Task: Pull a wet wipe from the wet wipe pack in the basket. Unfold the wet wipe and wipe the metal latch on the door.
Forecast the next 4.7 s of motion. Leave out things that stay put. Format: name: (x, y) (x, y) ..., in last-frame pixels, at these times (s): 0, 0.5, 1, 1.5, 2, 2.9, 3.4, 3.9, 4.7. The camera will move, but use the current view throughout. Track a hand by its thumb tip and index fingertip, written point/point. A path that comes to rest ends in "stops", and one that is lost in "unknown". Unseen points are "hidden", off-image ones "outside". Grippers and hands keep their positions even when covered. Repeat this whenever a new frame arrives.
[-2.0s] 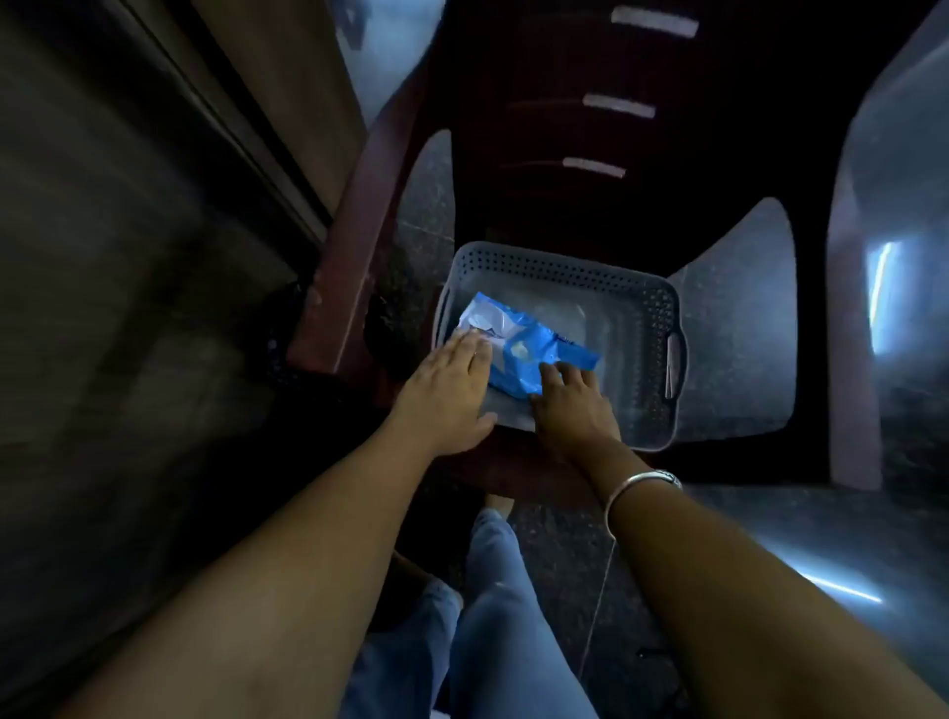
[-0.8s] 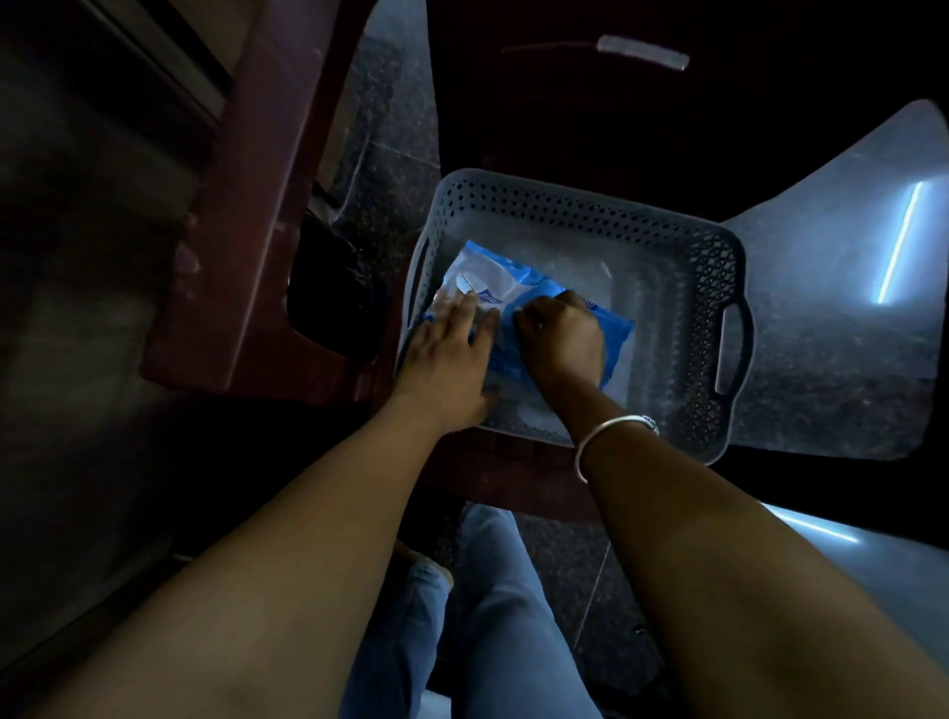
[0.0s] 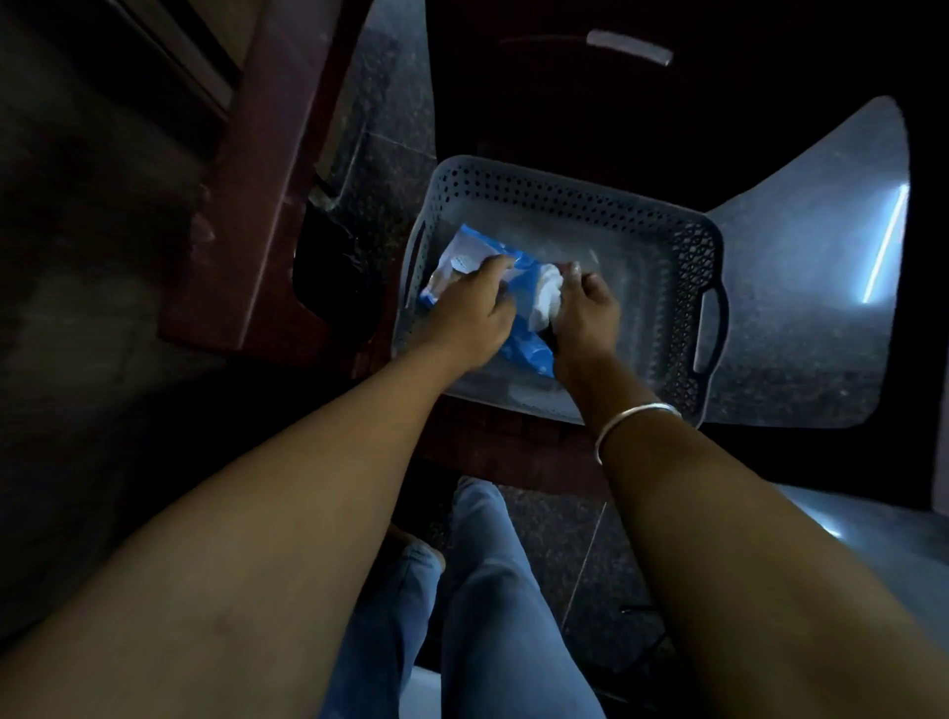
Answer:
white wet wipe: (546, 295) (494, 238) (55, 136) hidden hidden hidden hidden hidden hidden
left hand: (513, 292)/(510, 258) (494, 250)/(489, 204) (77, 220)/(73, 76) unknown
right hand: (567, 268)/(548, 276) (505, 194)/(503, 216) outside unknown

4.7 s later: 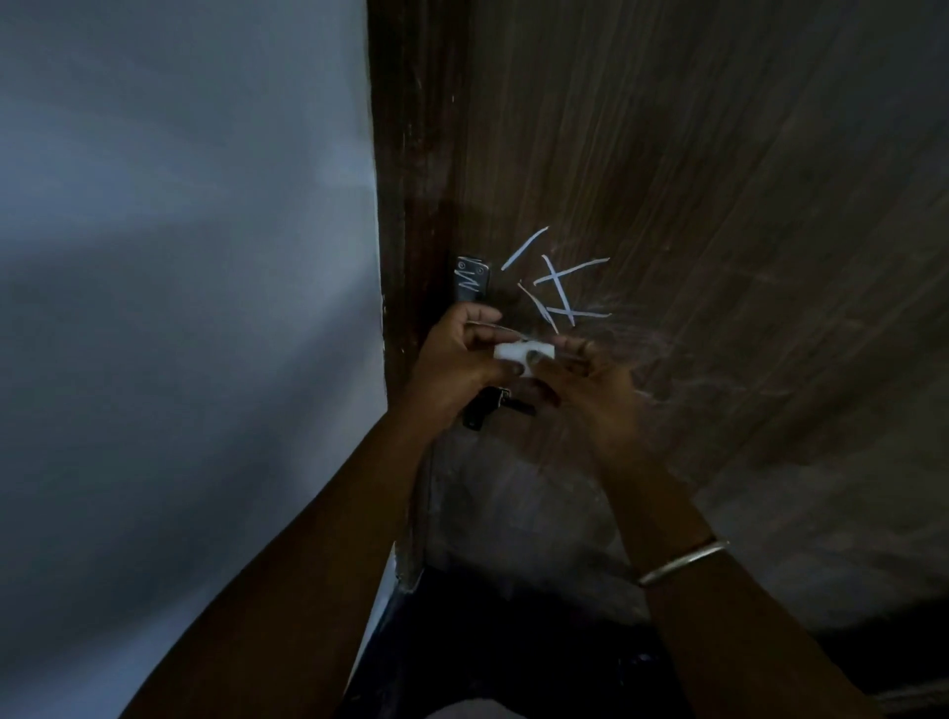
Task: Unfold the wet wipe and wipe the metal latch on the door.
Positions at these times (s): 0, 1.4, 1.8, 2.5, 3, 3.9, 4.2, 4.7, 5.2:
white wet wipe: (523, 354) (456, 259) (489, 277) (490, 273) (490, 292) (485, 310) (474, 339) (474, 343) (463, 347)
left hand: (527, 366)/(505, 318) (431, 319)/(424, 298) (437, 317)/(431, 293) (453, 324)/(443, 274) (454, 327)/(443, 277) (449, 317)/(439, 282) (435, 309)/(437, 284) (429, 303)/(440, 288) (408, 307)/(430, 311)
right hand: (535, 355)/(546, 336) (469, 267)/(471, 269) (492, 282)/(495, 274) (495, 281)/(492, 269) (491, 278)/(500, 274) (554, 299)/(485, 308) (551, 342)/(495, 350) (537, 357)/(486, 347) (492, 349)/(473, 343)

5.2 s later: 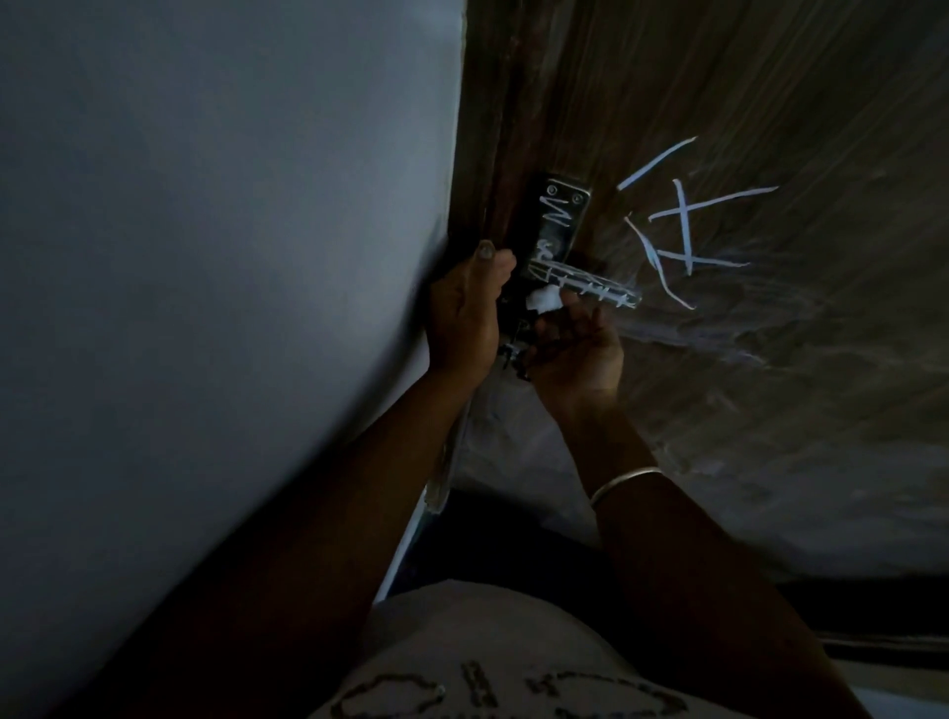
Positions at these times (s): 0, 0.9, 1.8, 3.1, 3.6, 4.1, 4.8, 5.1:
white wet wipe: (544, 299) (517, 288) (509, 282) (523, 248) (528, 232) (536, 218) (548, 177) (555, 167)
left hand: (485, 251)/(507, 254) (482, 268)/(506, 278) (468, 278)/(491, 279) (480, 286)/(489, 279) (471, 273)/(490, 274) (461, 263)/(499, 263) (480, 251)/(515, 238) (440, 241)/(520, 235)
right hand: (583, 304)/(558, 294) (587, 299)/(522, 282) (521, 304)/(518, 278) (489, 300)/(483, 271) (473, 279)/(492, 254) (469, 252)/(531, 200) (512, 245)/(550, 160) (524, 235)/(550, 145)

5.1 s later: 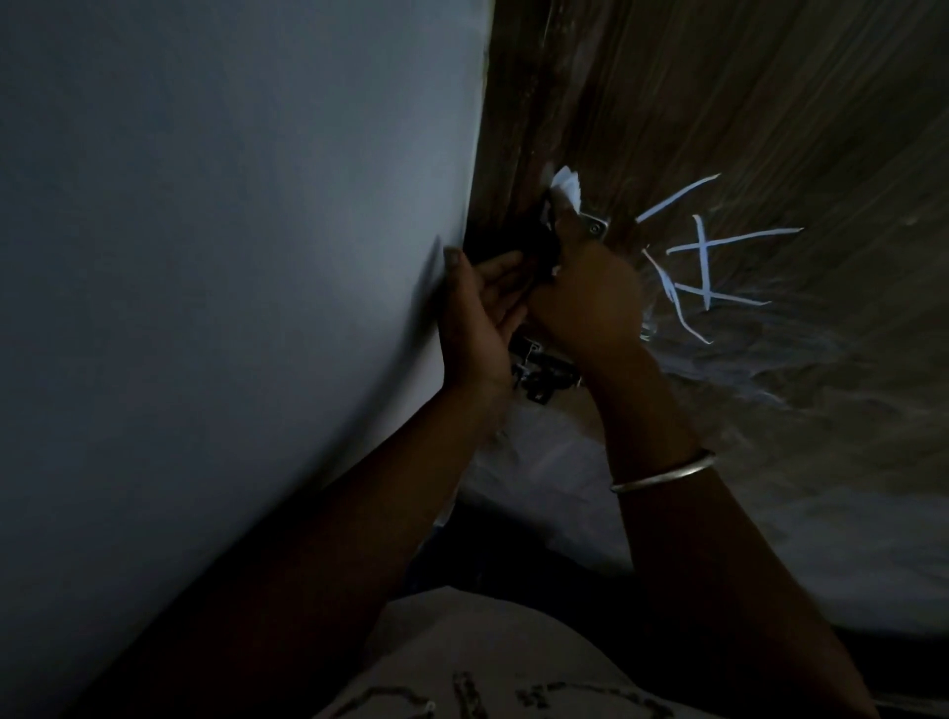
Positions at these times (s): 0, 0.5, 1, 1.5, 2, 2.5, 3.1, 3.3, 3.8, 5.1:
white wet wipe: (566, 187) (597, 181) (608, 214) (559, 220) (553, 231) (568, 237) (571, 239) (546, 238) (552, 248) (674, 295)
left hand: (450, 254)/(529, 252) (456, 253)/(532, 257) (463, 263)/(526, 266) (454, 263)/(523, 263) (448, 258)/(519, 261) (455, 260)/(525, 266) (463, 257)/(532, 264) (463, 258)/(526, 263) (465, 264)/(523, 267) (484, 277)/(536, 280)
right hand: (533, 251)/(563, 166) (595, 214)/(602, 190) (622, 224)/(629, 208) (579, 224)/(577, 217) (559, 240)/(565, 234) (579, 242)/(581, 243) (586, 245)/(588, 248) (571, 266)/(569, 259) (585, 247)/(579, 248) (694, 299)/(682, 289)

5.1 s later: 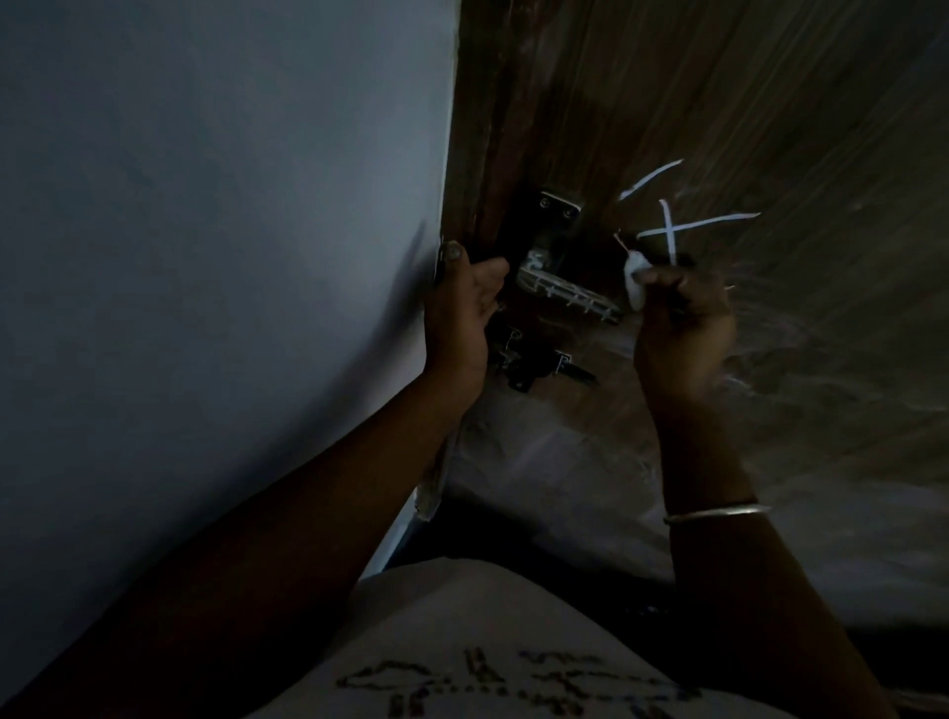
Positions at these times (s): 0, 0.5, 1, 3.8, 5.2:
white wet wipe: (636, 279) (593, 298) (556, 314) (537, 252) (536, 269)

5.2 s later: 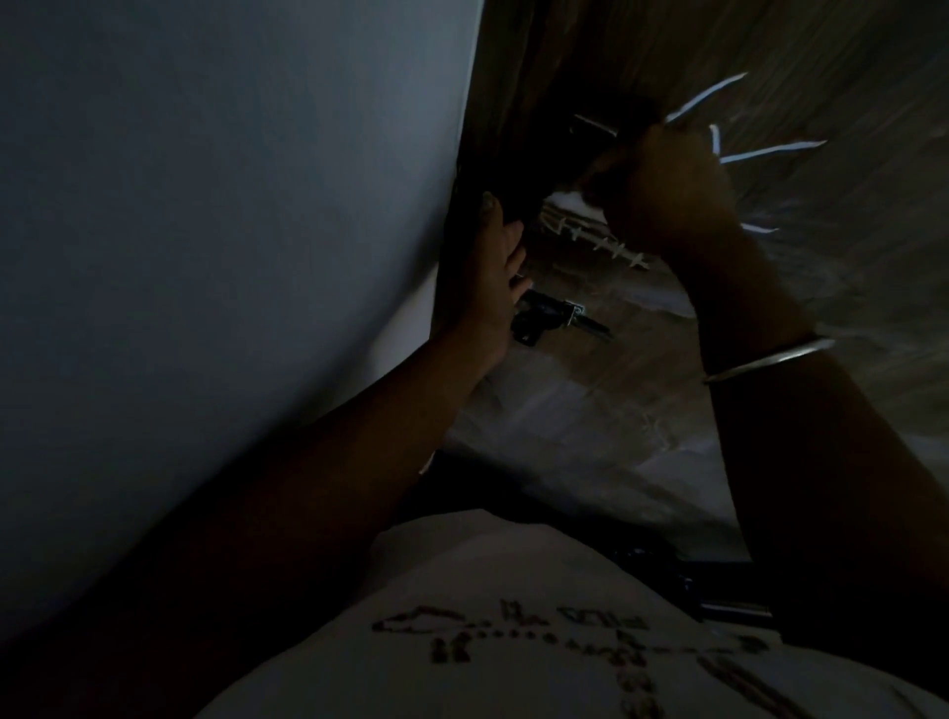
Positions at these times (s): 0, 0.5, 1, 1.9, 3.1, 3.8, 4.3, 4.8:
white wet wipe: (572, 203) (539, 197) (531, 234) (527, 210) (586, 230) (591, 233) (585, 231) (547, 220)
left hand: (486, 208)/(517, 218) (479, 217)/(510, 225) (471, 218)/(510, 225) (474, 217)/(505, 227) (510, 199)/(535, 195) (506, 200)/(537, 196) (507, 194)/(538, 194) (513, 202)/(532, 195)
right hand: (564, 180)/(582, 173) (549, 180)/(560, 165) (513, 197)/(477, 201) (528, 210)/(531, 177) (598, 227)/(599, 213) (629, 224)/(639, 211) (616, 225)/(622, 214) (553, 248)/(566, 243)

